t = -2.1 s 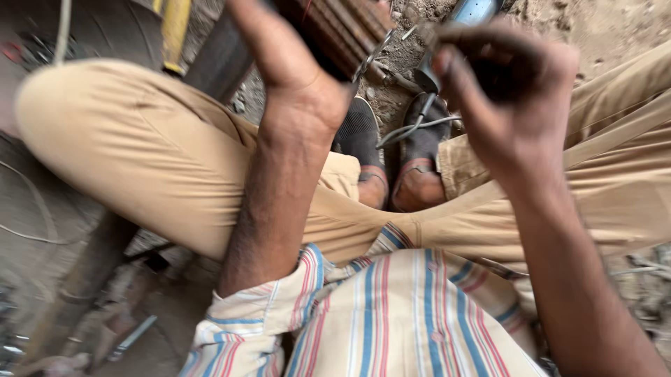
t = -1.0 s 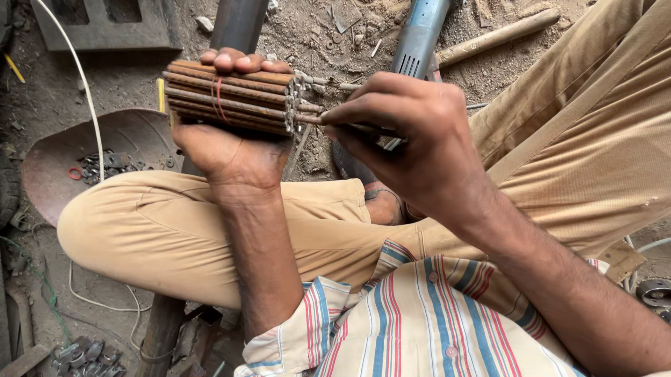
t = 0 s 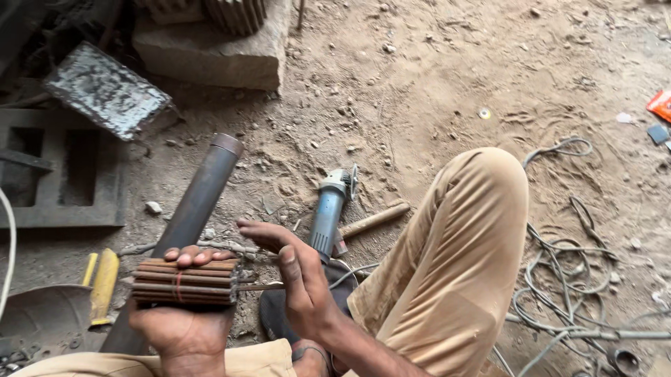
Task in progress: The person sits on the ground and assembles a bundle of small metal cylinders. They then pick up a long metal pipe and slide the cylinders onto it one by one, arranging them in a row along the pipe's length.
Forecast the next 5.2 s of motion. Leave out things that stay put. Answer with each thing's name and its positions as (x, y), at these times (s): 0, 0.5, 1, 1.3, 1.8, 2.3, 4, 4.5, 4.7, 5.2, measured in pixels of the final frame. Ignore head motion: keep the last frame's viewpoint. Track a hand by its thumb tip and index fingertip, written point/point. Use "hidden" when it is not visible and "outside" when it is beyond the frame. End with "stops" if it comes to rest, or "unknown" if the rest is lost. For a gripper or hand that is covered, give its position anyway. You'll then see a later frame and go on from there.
banded bundle of rusty metal rods: (186, 284) (213, 278) (214, 276) (226, 280) (224, 274) (215, 270) hidden hidden hidden hidden
single rusty metal rod: (260, 286) (278, 293) (268, 295) hidden hidden hidden hidden hidden hidden hidden
handful of loose rusty rods: hidden hidden hidden hidden hidden hidden outside outside outside (334, 16)
left hand: (140, 274)/(170, 259) (168, 263)/(196, 252) (169, 261)/(199, 250) (181, 261)/(217, 253) (171, 266)/(209, 256) (168, 256)/(202, 246) unknown
right hand: (288, 252)/(247, 233) (340, 202)/(277, 200) (326, 218)/(253, 210) (310, 237)/(241, 219) (322, 227)/(270, 195) (277, 150)/(250, 146) outside outside outside (330, 10)/(328, 20)

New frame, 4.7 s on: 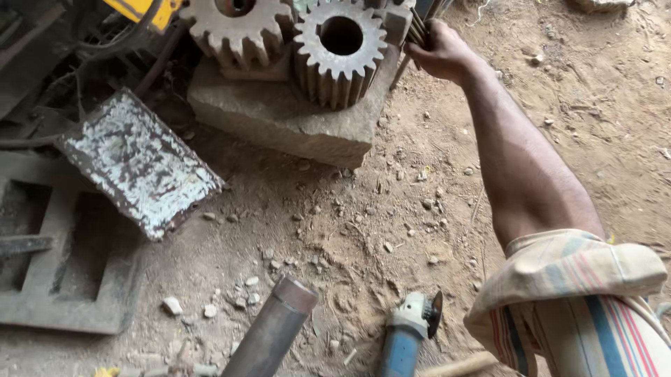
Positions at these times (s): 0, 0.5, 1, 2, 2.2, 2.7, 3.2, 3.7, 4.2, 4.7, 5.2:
handful of loose rusty rods: (418, 31) (480, 138) outside outside outside outside outside outside outside outside outside
right hand: (407, 53)/(417, 31) (479, 133)/(466, 140) outside outside outside unknown

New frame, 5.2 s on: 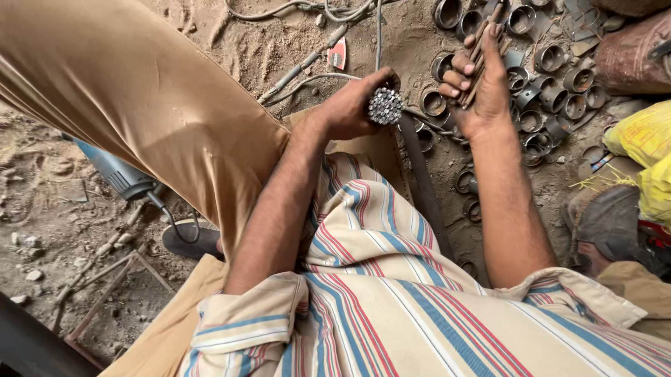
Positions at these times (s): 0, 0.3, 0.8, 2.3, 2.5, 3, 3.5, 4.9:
banded bundle of rusty metal rods: (385, 106) (393, 119) (390, 104) (370, 0) outside (87, 155) (58, 144) outside
handful of loose rusty rods: (482, 58) (476, 71) (439, 129) hidden hidden (30, 201) (13, 177) hidden
left hand: (386, 125)/(395, 86) (393, 137)/(405, 102) (388, 125)/(398, 87) outside outside outside outside (54, 199)/(69, 178)
right hand: (493, 32)/(469, 46) (468, 47)/(465, 57) (426, 119)/(416, 127) outside outside outside outside outside

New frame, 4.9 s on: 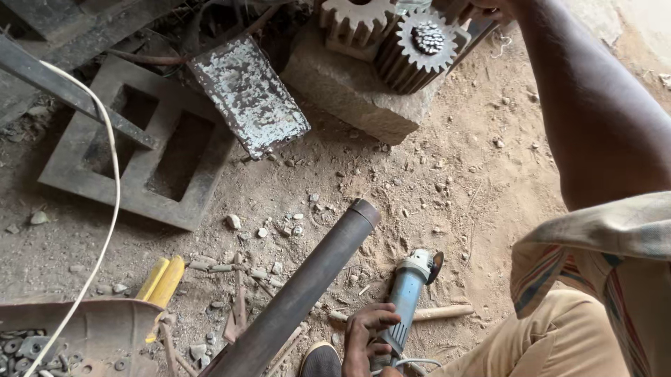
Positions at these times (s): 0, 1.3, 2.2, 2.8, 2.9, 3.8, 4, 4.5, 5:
handful of loose rusty rods: hidden (382, 73) (349, 73) (365, 79) stops
left hand: (376, 311)/(392, 316) (387, 335)/(414, 337) (415, 335)/(423, 331) (425, 361)/(432, 340) (430, 375)/(426, 346) (407, 352)/(435, 352) (416, 370)/(421, 349) outside outside
right hand: outside/(460, 5) (378, 78)/(375, 74) (370, 60)/(364, 61) (371, 121)/(370, 112) (368, 147)/(372, 140) (389, 96)/(392, 96) (389, 107)/(396, 103) (397, 189)/(395, 179) (363, 178)/(364, 168)

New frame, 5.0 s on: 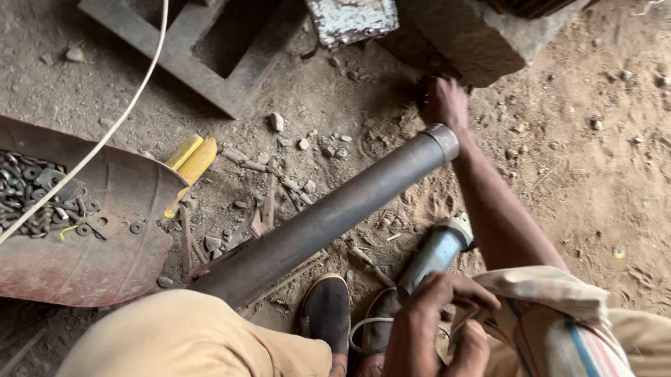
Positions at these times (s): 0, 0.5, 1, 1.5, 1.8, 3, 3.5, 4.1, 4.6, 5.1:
short thin metal rod: hidden hidden (490, 22) (527, 23) (525, 13) hidden hidden hidden hidden hidden
long dark metal pipe: (325, 218) (325, 218) (325, 218) (325, 218) (325, 218) (325, 218) (329, 212) (333, 205) (334, 211) (336, 220)
left hand: (472, 312)/(481, 308) (475, 328)/(480, 322) (467, 334)/(460, 319) (462, 326)/(464, 313) (445, 310)/(464, 320) (481, 313)/(476, 292) unknown
right hand: (419, 93)/(425, 81) (411, 61)/(421, 55) (499, 26)/(507, 21) (531, 22)/(545, 19) (540, 10)/(540, 5) (514, 263)/(512, 226) (505, 254)/(508, 236) (408, 237)/(410, 231) (403, 232)/(404, 230) (405, 229)/(408, 231)

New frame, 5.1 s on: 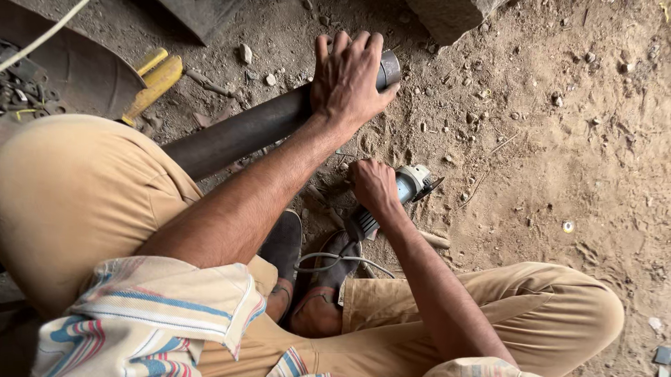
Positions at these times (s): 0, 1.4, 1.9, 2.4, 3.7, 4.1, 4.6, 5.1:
small shiny metal pieces: hidden hidden hidden (396, 189) (426, 173) (448, 131) (370, 58) hidden
left hand: (404, 87)/(380, 21) (398, 88)/(376, 21) (386, 93)/(366, 11) (376, 99)/(361, 16) (369, 95)/(360, 42) (377, 96)/(355, 15) (384, 92)/(355, 29) (382, 94)/(355, 39)
right hand: (361, 173)/(363, 175) (359, 174)/(360, 171) (370, 168)/(365, 159) (392, 194)/(390, 183) (411, 172)/(410, 164) (422, 124)/(426, 117) (373, 48)/(370, 46) (379, 52)/(371, 52)

